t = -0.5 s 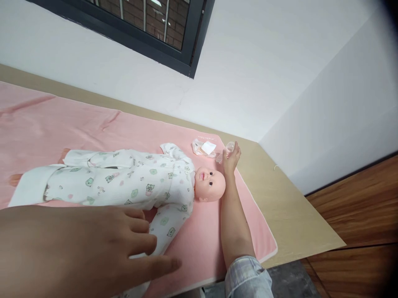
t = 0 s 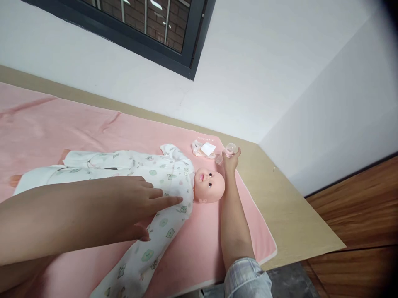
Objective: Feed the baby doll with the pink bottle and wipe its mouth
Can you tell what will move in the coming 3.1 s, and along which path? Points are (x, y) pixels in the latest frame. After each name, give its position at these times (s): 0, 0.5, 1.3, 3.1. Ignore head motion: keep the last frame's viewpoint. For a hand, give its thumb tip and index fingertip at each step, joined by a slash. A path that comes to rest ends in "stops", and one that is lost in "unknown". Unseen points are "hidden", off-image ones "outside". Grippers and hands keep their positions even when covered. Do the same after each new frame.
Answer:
pink baby bottle: (224, 156) (229, 144) (177, 142) (121, 137)
clear bottle cap: (231, 149) (242, 135) (190, 130) (221, 164)
right hand: (224, 153)/(239, 148) (232, 139)/(246, 133) (177, 145)/(196, 115) (226, 156)/(228, 157)

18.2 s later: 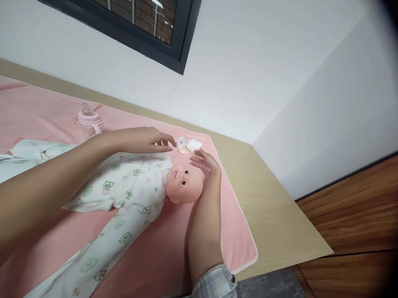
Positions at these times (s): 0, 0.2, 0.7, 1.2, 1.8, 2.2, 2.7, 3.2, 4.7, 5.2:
white folded wipe: (195, 145) (195, 145) (197, 145) (165, 160) (157, 161) (164, 176) (165, 176) (163, 174) (176, 165) (175, 169)
left hand: (171, 149)/(174, 149) (167, 151)/(170, 150) (165, 147)/(173, 142) (165, 156)/(167, 157) (165, 158)/(161, 161) (170, 173)/(166, 175) (170, 174)/(170, 177) (168, 172)/(169, 174) (167, 161)/(178, 171) (164, 163)/(178, 174)
right hand: (199, 149)/(195, 152) (200, 148)/(195, 150) (203, 140)/(207, 144) (170, 157)/(174, 149) (198, 143)/(194, 143) (190, 154)/(188, 154) stops

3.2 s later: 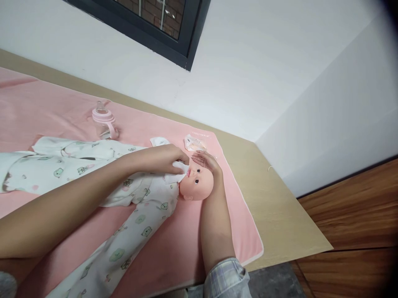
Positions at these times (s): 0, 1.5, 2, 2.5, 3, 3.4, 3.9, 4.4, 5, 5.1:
white folded wipe: (177, 172) (188, 163) (188, 167) (187, 165) (184, 172) (183, 170) (183, 166) (188, 163) stops
left hand: (183, 170)/(183, 172) (180, 159)/(191, 169) (178, 161)/(192, 172) (179, 161)/(189, 169) (182, 172)/(182, 176) (182, 170)/(184, 173) (183, 167)/(185, 168) (186, 165)/(190, 168) (187, 165)/(192, 170) (186, 166)/(192, 172)

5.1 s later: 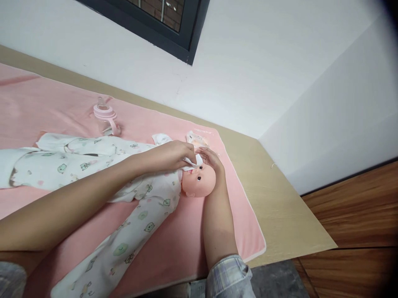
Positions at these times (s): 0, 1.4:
white folded wipe: (192, 162) (175, 143)
left hand: (188, 163)/(194, 169) (174, 142)/(176, 145)
right hand: (201, 149)/(201, 149) (184, 150)/(180, 153)

